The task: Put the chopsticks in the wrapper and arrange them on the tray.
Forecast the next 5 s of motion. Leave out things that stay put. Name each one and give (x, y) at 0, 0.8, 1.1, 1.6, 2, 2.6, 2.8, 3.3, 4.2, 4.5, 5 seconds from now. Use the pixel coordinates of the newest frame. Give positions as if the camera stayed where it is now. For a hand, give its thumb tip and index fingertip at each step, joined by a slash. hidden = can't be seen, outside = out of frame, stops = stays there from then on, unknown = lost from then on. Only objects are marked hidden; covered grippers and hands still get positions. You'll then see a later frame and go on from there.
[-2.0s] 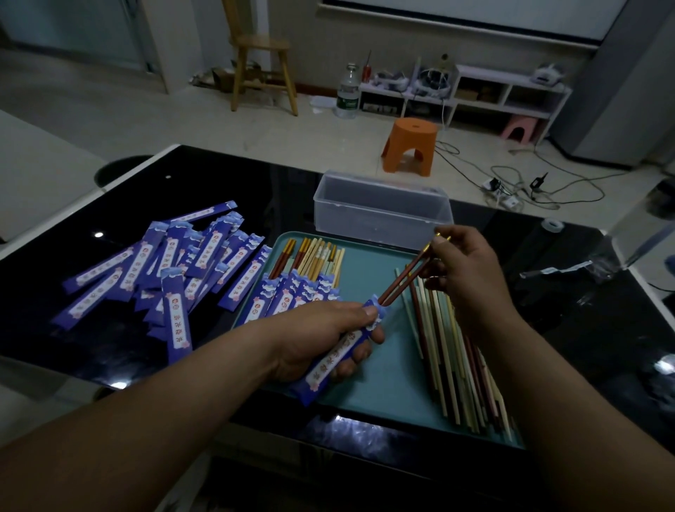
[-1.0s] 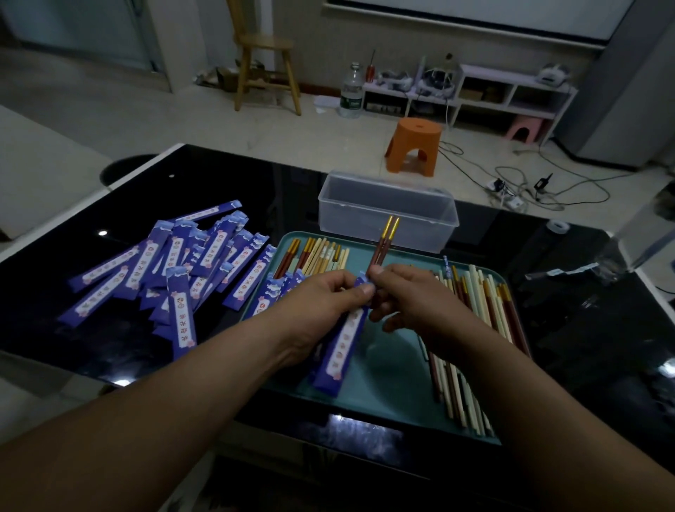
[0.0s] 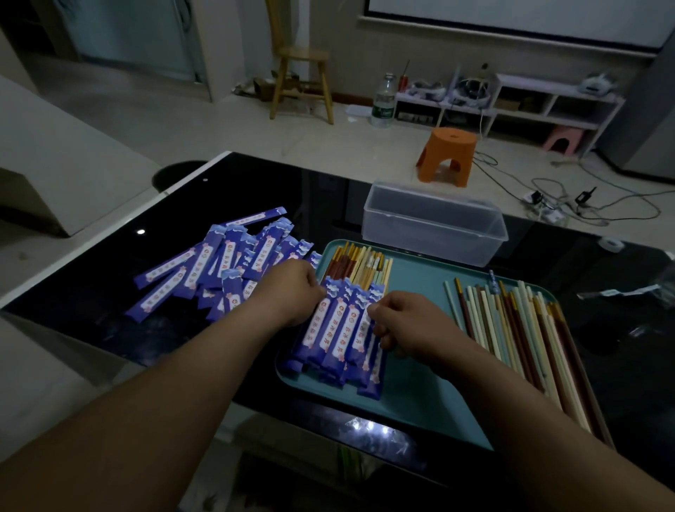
pale bamboo chopstick pair: hidden (488, 356) (488, 356) (484, 359) (476, 353) (498, 279) (475, 255) (403, 252) (408, 256) (427, 257) (446, 265)
blue paper chopstick wrapper: (298, 284) (298, 284) (298, 284) (298, 284) (298, 284) (298, 284) (298, 284) (298, 284) (289, 266) (341, 286) (387, 327)
left hand: (323, 285)/(310, 294) (440, 331)/(442, 322) (480, 373)/(478, 349) (467, 364)/(468, 345) (459, 362)/(456, 347) (485, 333)/(474, 355) (456, 308)/(456, 333) (355, 258)/(354, 279) (298, 264)/(290, 268) (339, 273)/(352, 265) (418, 315)/(425, 300)
right hand: (372, 303)/(373, 320) (509, 320)/(500, 331) (493, 338)/(503, 346) (486, 335)/(495, 344) (461, 337)/(484, 339) (488, 272)/(494, 290) (450, 267)/(450, 284) (381, 253)/(384, 276) (383, 260)/(384, 288) (403, 258)/(405, 284) (420, 275)/(418, 296)

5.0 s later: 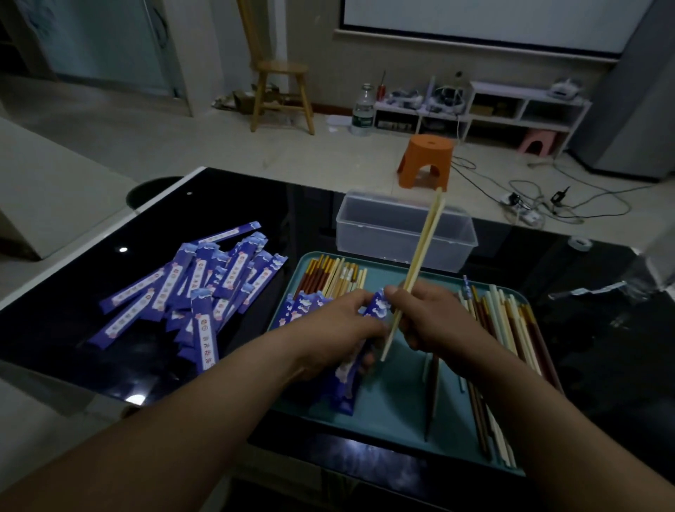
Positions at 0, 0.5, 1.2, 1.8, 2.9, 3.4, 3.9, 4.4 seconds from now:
pale bamboo chopstick pair: (412, 274) (469, 252) (459, 250) (414, 306) (393, 319) (366, 294) (378, 318) (371, 325)
blue paper chopstick wrapper: (358, 340) (359, 338) (354, 340) (360, 363) (364, 360) (348, 347) (368, 372) (365, 369)
left hand: (387, 327)/(393, 311) (397, 326)/(389, 326) (396, 326)/(392, 324) (392, 329)/(391, 343) (390, 326)/(389, 342) (375, 291)/(377, 304) (375, 318)/(361, 347) (366, 328)/(361, 329)
right hand: (388, 286)/(388, 307) (444, 246)/(435, 268) (424, 256)/(414, 276) (456, 255)/(458, 247) (434, 270)/(421, 267) (378, 301)/(370, 316) (383, 336)/(380, 346) (378, 334)/(375, 344)

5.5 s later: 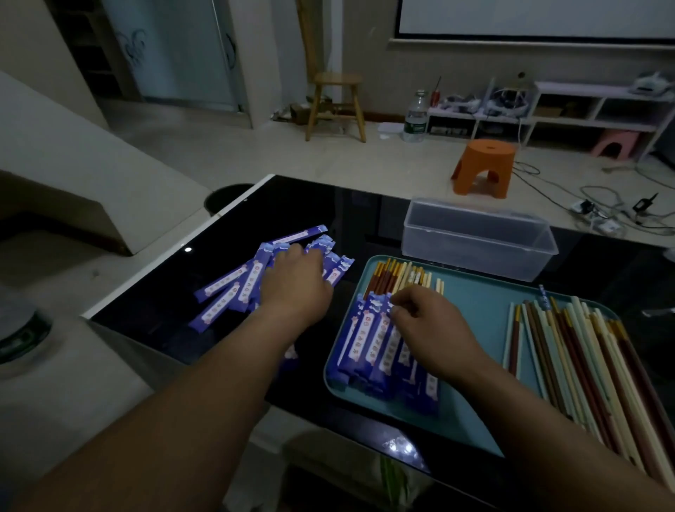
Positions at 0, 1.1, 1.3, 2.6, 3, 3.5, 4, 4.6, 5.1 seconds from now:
blue paper chopstick wrapper: hidden (440, 313) (461, 330) (493, 341) (493, 347) (487, 340) (477, 334) stops
pale green chopstick pair: hidden hidden hidden (531, 363) (521, 368) (518, 367) (511, 365) (503, 361) (543, 303)
left hand: (326, 279)/(316, 267) (433, 328)/(427, 314) (466, 339)/(464, 323) (511, 357)/(502, 346) (506, 366)/(498, 360) (490, 353)/(490, 348) (486, 344)/(480, 339) (480, 336)/(479, 350) (480, 353)/(485, 353)
right hand: (395, 302)/(391, 303) (486, 295)/(483, 294) (499, 308)/(491, 310) (534, 354)/(545, 366) (518, 350)/(541, 362) (499, 351)/(526, 360) (498, 344)/(520, 355) (500, 355)/(516, 355) (523, 305)/(531, 315)

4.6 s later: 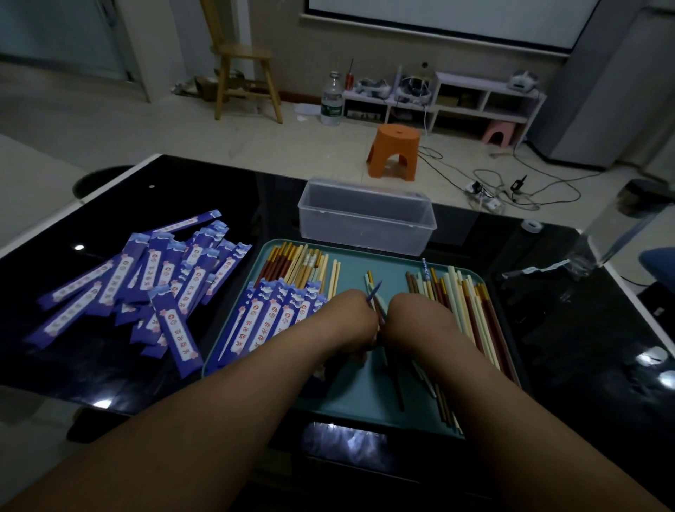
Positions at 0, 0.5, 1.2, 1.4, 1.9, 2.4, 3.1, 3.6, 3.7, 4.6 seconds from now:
blue paper chopstick wrapper: (364, 304) (364, 308) (372, 317) (377, 315) (344, 312) (341, 331) (339, 337) (368, 281) (369, 284) (354, 316)
pale green chopstick pair: (388, 333) (417, 274) (432, 281) (457, 270) (480, 250) (451, 255) (390, 287) (422, 265) (422, 271) (386, 290)
left hand: (367, 312)/(367, 325) (368, 328)/(373, 327) (377, 321)/(385, 325) (406, 308)/(392, 325) (376, 286)/(376, 306) (380, 318)/(373, 322) (383, 299)/(378, 316) (355, 278)/(360, 286) (353, 281)/(359, 289) (366, 320)/(352, 316)
right hand: (386, 327)/(398, 326) (401, 278)/(408, 287) (419, 262)/(420, 285) (449, 247)/(443, 278) (489, 223)/(465, 242) (457, 228)/(437, 250) (384, 274)/(379, 293) (421, 252)/(403, 269) (451, 237)/(421, 259) (383, 264)/(380, 288)

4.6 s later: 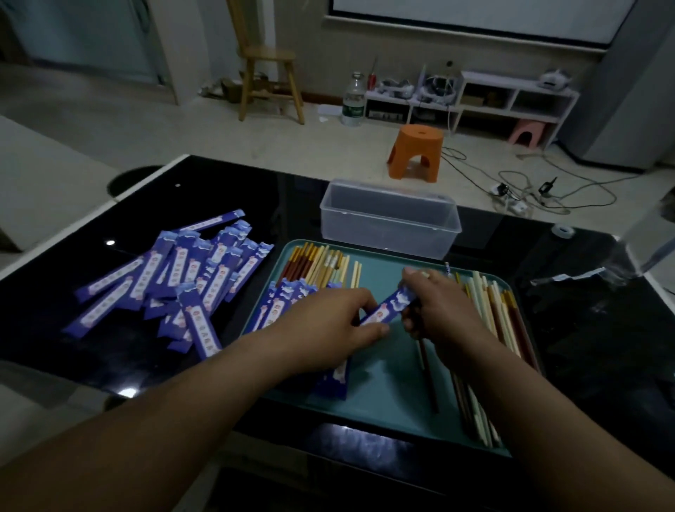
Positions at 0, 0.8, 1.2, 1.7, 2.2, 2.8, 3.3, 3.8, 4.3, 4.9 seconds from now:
blue paper chopstick wrapper: (374, 319) (291, 312) stops
pale green chopstick pair: (408, 293) (309, 276) hidden hidden hidden hidden hidden hidden hidden hidden
dark brown wooden chopstick pair: (456, 347) (456, 347) (456, 347) (456, 347) (451, 341) (442, 341) (423, 340) (448, 294) (398, 254) (308, 246)
left hand: (387, 324)/(373, 319) (314, 294)/(286, 295) (367, 292)/(351, 295) (431, 346)/(422, 330) (429, 350)/(424, 336) (423, 350)/(417, 330) (409, 342)/(408, 325) (418, 348)/(422, 335) (347, 281)/(358, 275) (231, 287)/(209, 259)
right hand: (406, 267)/(402, 292) (408, 267)/(393, 288) (446, 271)/(434, 283) (446, 318)/(442, 325) (443, 320)/(446, 320) (439, 323)/(449, 328) (421, 323)/(431, 329) (437, 285)/(444, 298) (376, 271)/(383, 280) (324, 273)/(329, 280)

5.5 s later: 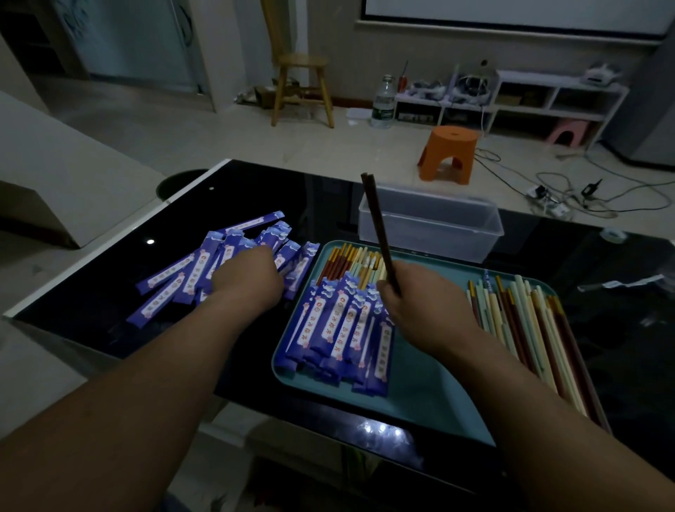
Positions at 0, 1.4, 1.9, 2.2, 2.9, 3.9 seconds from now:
dark brown wooden chopstick pair: (384, 245) (474, 265) (523, 239) (524, 243) (462, 276) (432, 306)
blue paper chopstick wrapper: (272, 268) (399, 321) (394, 329) (397, 333) (395, 341) (391, 354)
left hand: (268, 269)/(263, 266) (439, 316)/(418, 311) (433, 312)/(416, 321) (434, 319)/(429, 323) (438, 304)/(432, 326) (434, 312)/(432, 335)
right hand: (377, 277)/(379, 278) (440, 276)/(436, 291) (488, 238)/(476, 254) (490, 240)/(476, 255) (472, 243)/(452, 261) (461, 262)/(460, 252)

